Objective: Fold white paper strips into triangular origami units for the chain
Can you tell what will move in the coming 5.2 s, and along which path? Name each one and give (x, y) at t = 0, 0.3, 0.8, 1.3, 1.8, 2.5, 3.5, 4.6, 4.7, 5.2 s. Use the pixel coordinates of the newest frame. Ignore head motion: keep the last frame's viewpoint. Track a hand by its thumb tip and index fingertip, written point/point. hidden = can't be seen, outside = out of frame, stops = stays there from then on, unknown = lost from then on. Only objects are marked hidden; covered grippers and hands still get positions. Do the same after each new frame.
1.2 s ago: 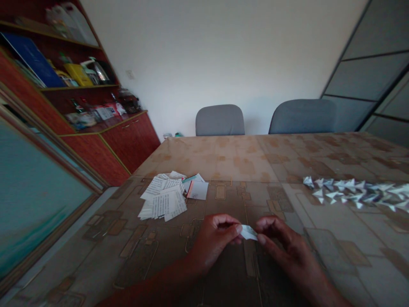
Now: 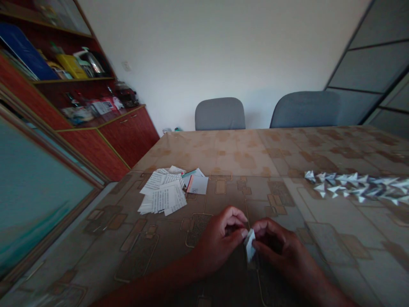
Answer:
folded white paper piece: (250, 243) (252, 238) (240, 245) (237, 241) (238, 243) stops
left hand: (248, 234)/(247, 226) (252, 248)/(251, 226) (234, 248)/(241, 240) (229, 245)/(231, 238) (231, 245)/(232, 240) (229, 241)/(229, 245) (235, 243)/(234, 244) (233, 242)/(233, 240) stops
right hand: (253, 241)/(253, 241) (258, 239)/(257, 235) (250, 245)/(245, 246) (252, 243)/(244, 241) (252, 243)/(246, 245) (243, 238)/(242, 245) (246, 235)/(246, 232) (252, 241)/(249, 245) (251, 241)/(249, 245) (251, 236)/(250, 244)

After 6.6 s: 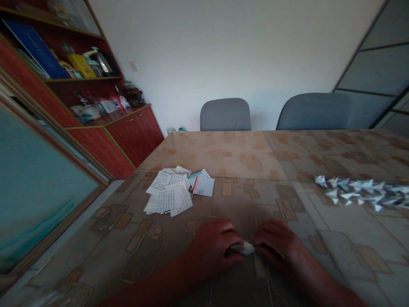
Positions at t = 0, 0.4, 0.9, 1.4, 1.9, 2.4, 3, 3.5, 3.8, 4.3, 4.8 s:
folded white paper piece: (245, 248) (246, 233) (251, 238) (249, 234) (252, 239) (249, 242) (251, 247) (252, 248) (249, 242) (253, 242) (254, 241)
left hand: (241, 256)/(241, 247) (242, 238)/(238, 245) (249, 242)/(245, 250) (241, 235)/(246, 234) (243, 241)/(250, 237) (252, 238)/(246, 242) (251, 238)/(250, 242) (254, 244)/(252, 244) (252, 236)/(248, 239) (246, 229)/(251, 237) (252, 240)/(250, 238)
right hand: (255, 245)/(255, 253) (257, 237)/(255, 237) (257, 237)/(259, 250) (261, 233)/(260, 248) (256, 235)/(257, 240) (257, 236)/(255, 243) (258, 236)/(259, 247) (257, 237)/(259, 249) (254, 240)/(254, 249) (257, 236)/(256, 251) (256, 237)/(257, 249)

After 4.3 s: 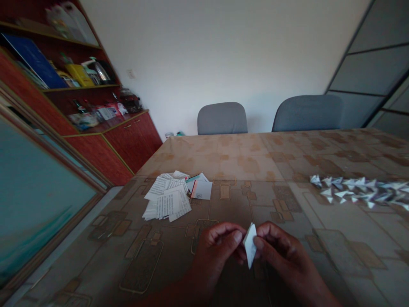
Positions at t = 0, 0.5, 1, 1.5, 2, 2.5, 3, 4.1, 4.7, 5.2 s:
folded white paper piece: (251, 244) (251, 242) (249, 243) (248, 241) (246, 239) (248, 241) (248, 238) (250, 241) (245, 236) (245, 240)
left hand: (243, 231)/(248, 239) (249, 241)/(248, 240) (248, 241)/(246, 238) (245, 240)/(240, 240) (243, 244)/(241, 242) (245, 243)/(243, 240) (248, 249)/(248, 244) (248, 242)/(245, 240) (247, 240)/(241, 239) (246, 245)/(241, 244)
right hand: (253, 238)/(253, 252) (253, 238)/(255, 251) (254, 238)/(255, 253) (252, 241)/(253, 252) (254, 241)/(251, 243) (252, 243)/(249, 252) (250, 242)/(251, 250) (252, 241)/(251, 249) (256, 244)/(254, 245) (258, 250)/(256, 256)

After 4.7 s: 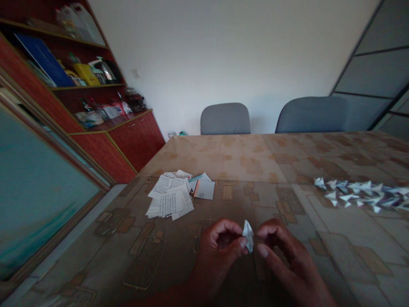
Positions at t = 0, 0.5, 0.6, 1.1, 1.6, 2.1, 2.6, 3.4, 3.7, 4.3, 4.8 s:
folded white paper piece: (248, 236) (248, 240) (248, 243) (252, 250) (253, 253) (255, 261) (256, 262) (255, 263) (255, 265) (257, 269) (258, 268)
left hand: (250, 240)/(244, 240) (248, 245)/(243, 244) (246, 245)/(245, 246) (246, 246)/(250, 252) (246, 250)/(250, 255) (252, 265)/(256, 265) (252, 266)/(256, 265) (251, 264)/(255, 266) (251, 269)/(256, 268) (255, 279)/(256, 269) (252, 271)/(256, 266)
right hand: (259, 245)/(257, 245) (261, 250)/(259, 256) (262, 248)/(260, 256) (264, 254)/(256, 252) (265, 257)/(258, 250) (265, 259)/(260, 261) (263, 261)/(252, 255) (266, 262)/(261, 270) (265, 262)/(260, 268) (266, 266)/(259, 272) (267, 264)/(261, 272)

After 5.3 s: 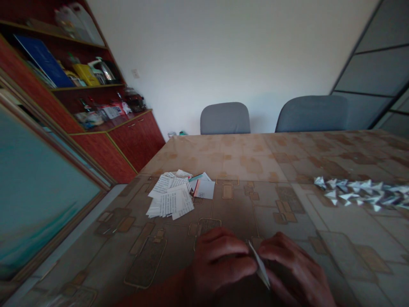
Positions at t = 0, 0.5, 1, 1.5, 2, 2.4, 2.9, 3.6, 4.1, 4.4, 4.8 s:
folded white paper piece: (260, 265) (260, 268) (260, 269) (258, 267) (256, 265) (257, 261) (248, 250) (248, 238) (252, 240) (252, 238) (253, 245)
left hand: (255, 275)/(259, 269) (256, 277)/(259, 271) (258, 276)/(261, 272) (254, 269)/(258, 265) (252, 263)/(254, 264) (253, 260)/(257, 253) (244, 248)/(250, 247) (247, 240)/(246, 241) (251, 245)/(247, 245) (251, 247)/(249, 247) (251, 246)/(250, 253)
right hand: (265, 266)/(257, 261) (264, 265)/(255, 266) (265, 266)/(256, 265) (267, 261)/(260, 267) (265, 261)/(259, 266) (264, 261)/(258, 262) (265, 252)/(257, 255) (251, 245)/(252, 256) (253, 241)/(258, 252) (254, 239)/(255, 249) (255, 240)/(255, 249)

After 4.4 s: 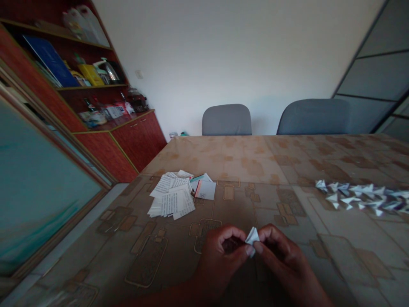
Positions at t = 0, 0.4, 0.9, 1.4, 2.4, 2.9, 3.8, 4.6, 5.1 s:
folded white paper piece: (252, 240) (253, 246) (254, 247) (253, 242) (253, 239) (255, 243) (251, 237) (248, 247) (252, 248)
left hand: (252, 249)/(249, 248) (252, 248)/(251, 255) (252, 247)/(250, 251) (246, 240)/(248, 248) (244, 239)/(247, 249) (246, 235)/(251, 241) (248, 235)/(245, 233) (246, 242)/(241, 236) (247, 242)/(248, 241)
right hand: (255, 241)/(256, 251) (256, 242)/(256, 251) (258, 236)/(262, 251) (260, 238)/(261, 249) (264, 236)/(264, 247) (270, 248)/(265, 252) (255, 237)/(264, 254) (259, 250)/(247, 246) (256, 247)/(254, 252)

